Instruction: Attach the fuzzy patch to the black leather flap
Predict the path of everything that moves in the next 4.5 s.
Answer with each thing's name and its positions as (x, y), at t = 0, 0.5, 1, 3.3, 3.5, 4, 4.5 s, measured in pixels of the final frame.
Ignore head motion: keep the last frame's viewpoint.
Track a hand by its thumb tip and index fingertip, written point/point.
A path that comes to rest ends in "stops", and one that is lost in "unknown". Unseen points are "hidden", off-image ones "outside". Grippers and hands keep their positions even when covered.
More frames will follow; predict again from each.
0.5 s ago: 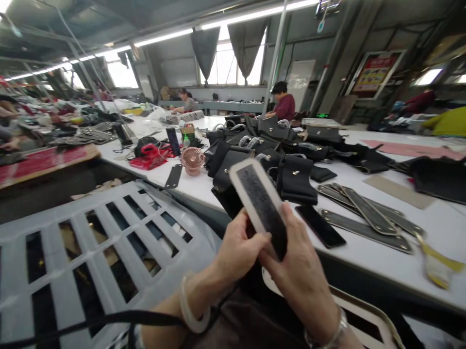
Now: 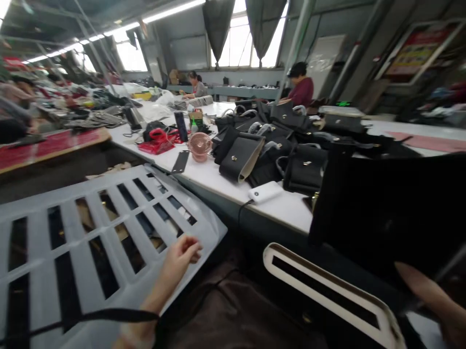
black leather handbag shell with beige rim: (324, 301) (324, 301) (308, 294) (315, 301) (298, 300) (285, 290) (279, 287)
black lining pouch with fuzzy gray patch: (320, 222) (384, 254) (355, 278) (312, 276) (305, 280) (319, 284) (306, 277)
left hand: (208, 248)/(203, 251) (270, 299)/(264, 272) (279, 270)/(266, 244) unknown

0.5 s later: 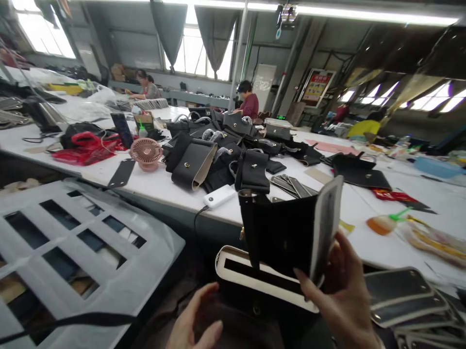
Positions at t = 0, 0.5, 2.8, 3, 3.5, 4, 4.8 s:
black leather handbag shell with beige rim: (262, 289) (251, 285) (256, 289) (244, 294) (234, 289) (229, 287) (224, 284)
black lining pouch with fuzzy gray patch: (295, 233) (282, 258) (254, 267) (251, 272) (260, 272) (252, 269) (241, 266)
left hand: (216, 305)/(214, 278) (227, 270)/(217, 248) unknown
right hand: (300, 264)/(336, 232) (300, 276)/(306, 244) (281, 291)/(262, 262) (278, 288)/(259, 263) (238, 280)/(228, 252) (240, 274)/(229, 252) (235, 258)/(230, 255)

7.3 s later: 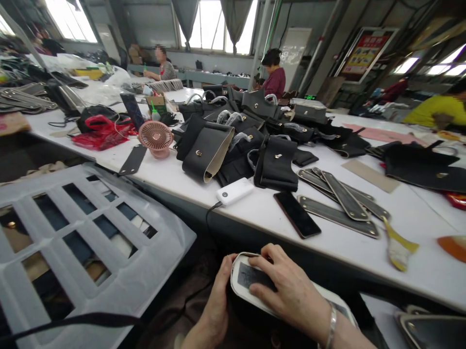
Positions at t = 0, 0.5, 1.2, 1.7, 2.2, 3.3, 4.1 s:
black leather handbag shell with beige rim: (266, 320) (254, 320) (291, 327) (284, 326) (289, 330) (304, 336) (299, 332)
black lining pouch with fuzzy gray patch: (288, 291) (294, 299) (294, 302) (294, 302) (294, 303) (305, 304) (304, 305)
left hand: (229, 258)/(243, 259) (227, 259)/(241, 258) (251, 275)/(246, 257) (253, 280)/(248, 252) (245, 277)/(254, 275) (268, 295)/(284, 309) (259, 296)/(289, 315)
right hand: (256, 286)/(249, 269) (254, 292)/(246, 277) (253, 320)/(258, 282) (273, 332)/(288, 291) (272, 329)/(288, 292) (300, 341)/(286, 322) (298, 330)/(286, 317)

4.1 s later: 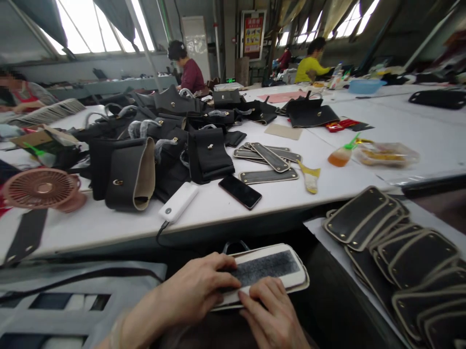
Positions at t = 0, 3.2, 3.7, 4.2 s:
black leather handbag shell with beige rim: (251, 302) (251, 270) (248, 271) (247, 273)
black lining pouch with fuzzy gray patch: (251, 274) (247, 272) (244, 272) (241, 274)
left hand: (215, 296)/(242, 293) (290, 280)/(298, 266) (311, 324)/(299, 267) (315, 330)/(300, 268)

